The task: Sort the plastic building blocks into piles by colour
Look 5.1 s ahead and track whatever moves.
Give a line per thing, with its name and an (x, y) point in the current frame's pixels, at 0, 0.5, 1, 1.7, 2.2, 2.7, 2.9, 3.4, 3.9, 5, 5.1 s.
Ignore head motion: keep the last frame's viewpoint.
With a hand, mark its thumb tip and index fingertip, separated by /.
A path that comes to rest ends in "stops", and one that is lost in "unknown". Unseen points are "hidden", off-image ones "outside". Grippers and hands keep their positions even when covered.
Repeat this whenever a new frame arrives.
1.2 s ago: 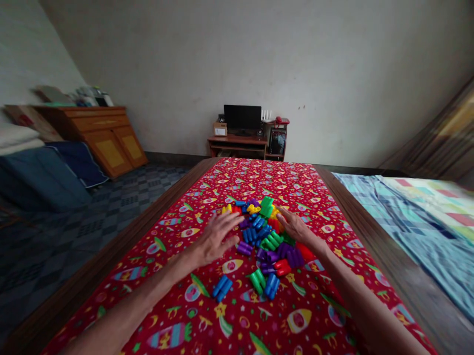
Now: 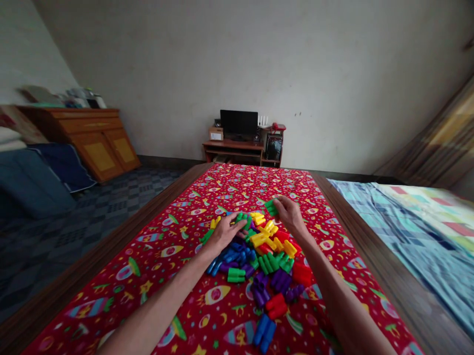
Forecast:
green building block: (271, 207) (265, 213) (259, 219) (323, 208) (323, 212) (325, 215) stops
green building block: hidden hidden hidden hidden (253, 239) (272, 207) (312, 207) (313, 211) stops
left hand: (246, 221)/(247, 216) (242, 225)/(245, 214) (249, 230)/(247, 208) (251, 233)/(255, 230) (250, 243)/(253, 234) (253, 231)/(253, 221) (262, 253)/(264, 241) (245, 238)/(247, 235) (229, 229)/(228, 218) (242, 224)/(242, 216) (242, 226)/(243, 217)
right hand: (273, 200)/(271, 208) (262, 225)/(255, 217) (260, 227)/(249, 219) (320, 211)/(315, 202) (312, 204)/(313, 195) (278, 212)/(274, 211) (314, 207)/(313, 206) (277, 212)/(273, 207) (264, 224)/(261, 223) (280, 204)/(283, 216) (287, 206)/(288, 215)

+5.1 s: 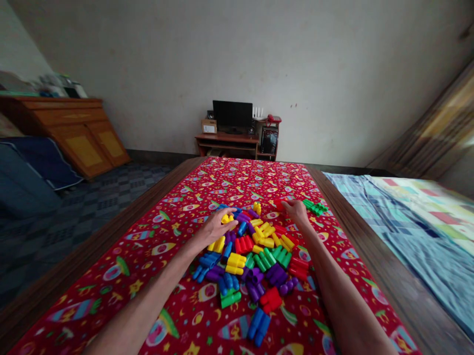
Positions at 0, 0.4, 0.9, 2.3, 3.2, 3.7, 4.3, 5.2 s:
red building block: hidden hidden hidden hidden hidden hidden (230, 237) (241, 221)
left hand: (236, 221)/(237, 212) (235, 222)/(239, 221) (245, 232)/(250, 231) (253, 231)/(257, 220) (236, 236)/(244, 220) (233, 226)/(240, 216) (236, 217)/(240, 216) (246, 226)/(242, 208)
right hand: (282, 200)/(283, 209) (281, 212)/(280, 214) (275, 212)/(271, 203) (287, 203)/(284, 196) (273, 207)/(270, 195) (276, 201)/(271, 195) (279, 204)/(271, 192) (248, 221)/(245, 225)

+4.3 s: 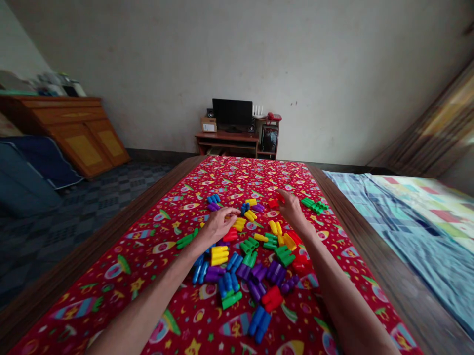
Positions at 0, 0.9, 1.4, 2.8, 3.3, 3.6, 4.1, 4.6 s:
red building block: (230, 236) (242, 219) (284, 201) hidden hidden hidden hidden hidden
yellow building block: (261, 238) (261, 238) (261, 238) (308, 204) (305, 203) (313, 183) (290, 197) hidden
green building block: (250, 245) (250, 245) (250, 245) (249, 226) (251, 229) (251, 228) (252, 227) (247, 220)
left hand: (236, 216)/(240, 215) (246, 225)/(242, 206) (238, 222)/(243, 215) (248, 232)/(252, 221) (250, 235)/(255, 226) unknown
right hand: (280, 202)/(271, 190) (248, 220)/(245, 224) (282, 202)/(280, 203) (309, 209)/(311, 197) (307, 207)/(303, 207) (312, 189)/(312, 185) (291, 202)/(291, 201) (284, 210)/(281, 213)

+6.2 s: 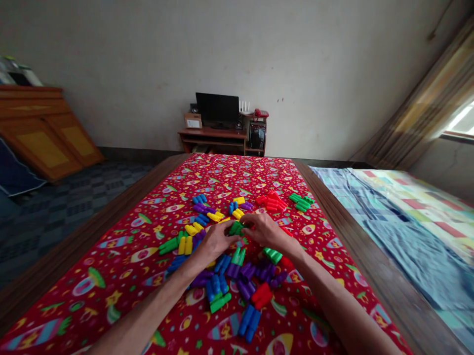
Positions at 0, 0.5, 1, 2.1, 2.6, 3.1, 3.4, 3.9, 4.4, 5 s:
green building block: (236, 229) (301, 190) (297, 197) hidden hidden hidden hidden hidden hidden hidden
green building block: (273, 254) (273, 254) (273, 254) (236, 252) (285, 198) (261, 218) (256, 216) (305, 193) stops
purple building block: hidden hidden hidden hidden (266, 206) (240, 232) (236, 228) (231, 225) stops
left hand: (244, 235)/(242, 230) (234, 233)/(240, 219) (199, 219)/(200, 212) (216, 220)/(220, 217) (220, 223)/(226, 221) (246, 234)/(247, 223) (242, 230)/(240, 224) (236, 228)/(234, 222) stops
right hand: (246, 229)/(240, 225) (305, 193)/(301, 190) (282, 229)/(275, 228) (235, 268)/(224, 257) (277, 204)/(272, 198) (253, 223)/(246, 219) (251, 220)/(246, 217) (303, 194)/(300, 190) (311, 198)/(307, 194) (300, 201)/(297, 197)

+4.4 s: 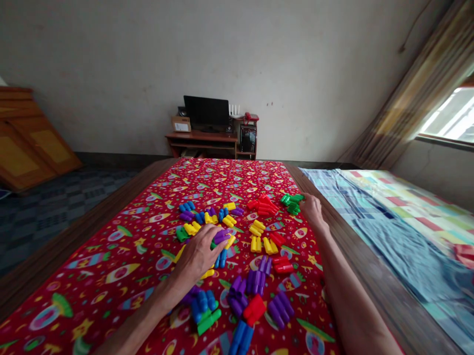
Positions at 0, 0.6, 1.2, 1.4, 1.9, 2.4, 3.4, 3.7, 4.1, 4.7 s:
left hand: (226, 238)/(224, 232) (225, 239)/(225, 233) (226, 239)/(227, 234) (226, 239)/(227, 234) (224, 236)/(226, 224) (216, 242)/(217, 227) (224, 253)/(229, 247) (250, 273)/(258, 260) unknown
right hand: (302, 201)/(298, 197) (292, 205)/(288, 201) (293, 206)/(297, 202) (296, 204)/(296, 200) (251, 213)/(246, 212) (258, 220)/(254, 220) (257, 231)/(248, 223) (251, 228)/(253, 229) (272, 209)/(273, 208) (281, 267)/(274, 264)

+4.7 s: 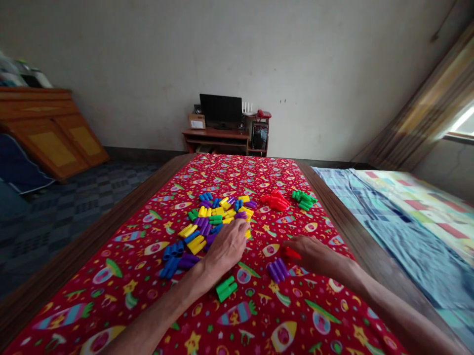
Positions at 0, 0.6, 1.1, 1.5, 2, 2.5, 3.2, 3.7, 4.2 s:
red building block: (292, 253) (275, 194) (274, 199) hidden hidden hidden hidden hidden hidden
purple building block: (278, 270) (275, 271) (269, 256) (266, 256) (264, 254) (258, 251) (250, 249) (250, 249) hidden
yellow building block: hidden hidden hidden hidden hidden hidden (258, 227) (276, 230) (286, 227)
left hand: (246, 237)/(252, 231) (274, 284)/(276, 267) (267, 261)/(270, 257) (265, 263)/(269, 256) (260, 255)/(263, 251) (254, 246)/(257, 244) (232, 225)/(236, 219) (250, 256)/(253, 241) (245, 249)/(248, 241)
right hand: (292, 255)/(285, 252) (274, 184)/(274, 192) (252, 214)/(245, 214) (257, 214)/(255, 216) (294, 200)/(291, 204) (270, 201)/(264, 201) (256, 223)/(250, 220) (279, 225)/(271, 221) (250, 247)/(237, 233)

